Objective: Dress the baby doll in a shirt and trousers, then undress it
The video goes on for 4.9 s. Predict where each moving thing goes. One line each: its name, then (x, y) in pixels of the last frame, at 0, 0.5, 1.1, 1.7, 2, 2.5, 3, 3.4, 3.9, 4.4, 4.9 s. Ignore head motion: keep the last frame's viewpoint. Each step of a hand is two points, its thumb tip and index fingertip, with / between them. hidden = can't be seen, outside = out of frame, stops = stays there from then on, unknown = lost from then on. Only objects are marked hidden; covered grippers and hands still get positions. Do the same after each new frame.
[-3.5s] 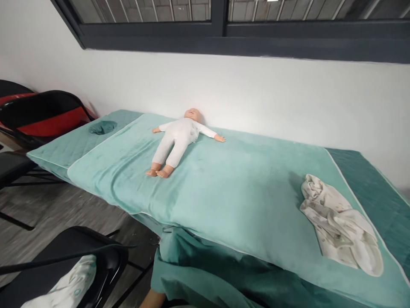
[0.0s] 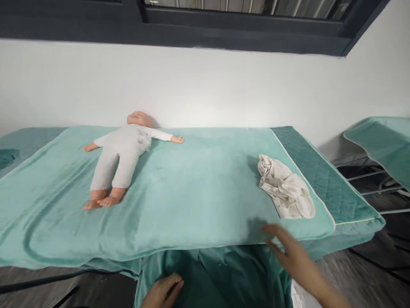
white baby shirt: (282, 186) (275, 183) (226, 178) (231, 185) (227, 184) (219, 192) (215, 188) (216, 189) (217, 188) (215, 189) (203, 169)
patterned baby trousers: (291, 192) (285, 195) (236, 179) (247, 181) (245, 180) (239, 179) (257, 181) (266, 182) (291, 181) (290, 179) (293, 181)
left hand: (182, 282)/(179, 297) (217, 211)/(217, 220) (210, 178)/(208, 174) (213, 180)/(210, 177) (212, 171)/(205, 172) (210, 176)/(202, 170) (191, 173)/(188, 172) (192, 178)/(190, 176) (194, 180)/(195, 180) (190, 176)/(190, 180) (200, 151)/(200, 151)
right hand: (267, 240)/(261, 233) (276, 174)/(278, 172) (237, 160)/(237, 164) (267, 155)/(261, 159) (246, 172)/(249, 156) (238, 170)/(236, 164) unknown

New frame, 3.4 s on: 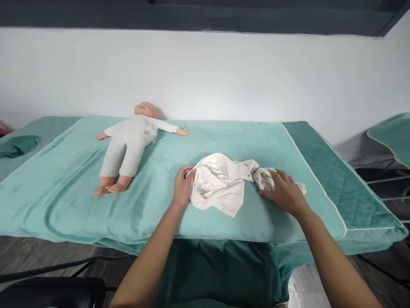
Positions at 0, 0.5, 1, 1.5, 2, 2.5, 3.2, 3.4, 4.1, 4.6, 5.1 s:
white baby shirt: (219, 183) (220, 182) (218, 183) (205, 162) (218, 152) (218, 171) (216, 172) (215, 174) (215, 161) (216, 159) (213, 157)
patterned baby trousers: (272, 180) (299, 181) (299, 178) (303, 181) (307, 184) stops
left hand: (195, 170)/(193, 169) (197, 173)/(198, 173) (193, 168)/(193, 172) (202, 142)/(202, 143) (168, 137)/(175, 131) (190, 146)/(188, 140) (201, 156)/(195, 146) (202, 154)/(194, 145) (204, 147)/(197, 137) (204, 143)/(197, 138) (205, 173)/(206, 165)
right hand: (262, 188)/(266, 172) (291, 179)/(298, 174) (281, 176)/(292, 160) (214, 141)/(216, 143) (265, 136)/(249, 132) (246, 147)/(238, 141) (223, 159)/(227, 149) (219, 159)/(223, 149) (223, 147)/(228, 137) (223, 145)/(228, 138) (220, 169)/(219, 163)

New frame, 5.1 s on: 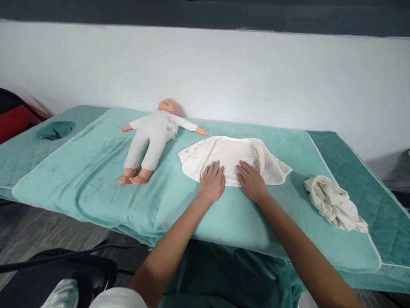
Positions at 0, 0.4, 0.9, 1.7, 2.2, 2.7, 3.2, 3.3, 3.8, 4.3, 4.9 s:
left hand: (224, 176)/(224, 168) (217, 184)/(217, 186) (186, 159)/(183, 151) (192, 163)/(194, 160) (213, 182)/(214, 183) (257, 170)/(255, 163) (261, 159)/(258, 156) (263, 157)/(259, 156) (262, 157)/(259, 154) (271, 188)/(271, 171) (271, 183)/(266, 187)
right hand: (239, 174)/(237, 167) (246, 185)/(250, 191) (218, 158)/(219, 151) (207, 157)/(211, 147) (261, 161)/(259, 157) (292, 152)/(296, 156) (295, 145)/(300, 147) (295, 146)/(300, 147) (274, 152)/(273, 146) (270, 153)/(270, 150) (273, 155)/(268, 150)

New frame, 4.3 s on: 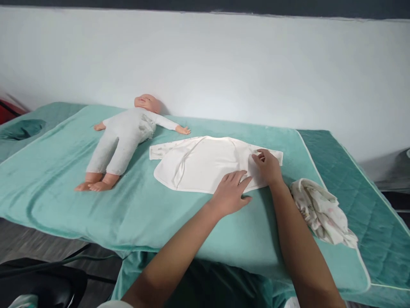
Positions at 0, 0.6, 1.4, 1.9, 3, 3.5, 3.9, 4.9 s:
left hand: (251, 196)/(252, 177) (250, 192)/(245, 195) (222, 182)/(226, 178) (188, 178)/(191, 170) (181, 177)/(183, 168) (184, 184)/(187, 179) (182, 189)/(184, 189) (181, 188)/(182, 190)
right hand: (253, 156)/(255, 152) (256, 159)/(252, 153) (231, 157)/(234, 147) (210, 155)/(214, 145) (193, 141)/(194, 135) (208, 154)/(219, 146) (217, 167)/(229, 157) (230, 194)/(231, 198)

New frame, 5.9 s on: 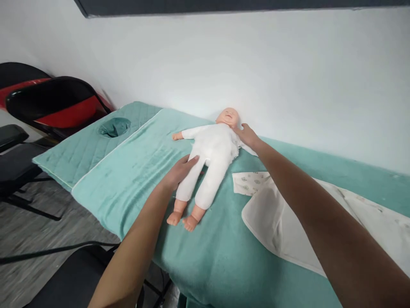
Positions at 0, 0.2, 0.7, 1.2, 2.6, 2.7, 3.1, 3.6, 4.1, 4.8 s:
baby doll: (214, 149) (216, 148) (326, 192) (344, 214) (375, 230) (370, 227) (404, 243) (369, 234) (358, 230) (367, 237)
white baby shirt: (307, 227) (307, 227) (307, 227) (307, 227) (300, 223) (302, 225) (292, 217) (299, 223) (333, 234) (337, 225)
left hand: (201, 156)/(203, 159) (205, 150)/(211, 158) (326, 207)/(307, 195) unknown
right hand: (231, 125)/(240, 125) (227, 123)/(231, 125) (331, 150)/(326, 144) (356, 178)/(363, 162) (290, 193)/(293, 188) (287, 190)/(289, 185) (325, 188)/(321, 179) (403, 216)/(388, 201) (374, 223)/(352, 191) (369, 222)/(353, 194)

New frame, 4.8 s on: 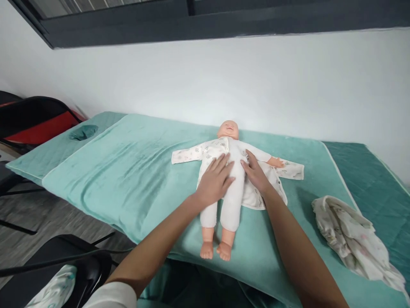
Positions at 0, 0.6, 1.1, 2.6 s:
white baby shirt: (221, 166) (220, 167) (222, 168) (242, 172)
left hand: (233, 177)/(236, 164) (195, 180)/(196, 182) (183, 163)/(181, 152) (253, 153)/(255, 154)
right hand: (240, 161)/(244, 150) (242, 162)/(245, 153) (281, 160)/(281, 157) (294, 155)/(301, 163)

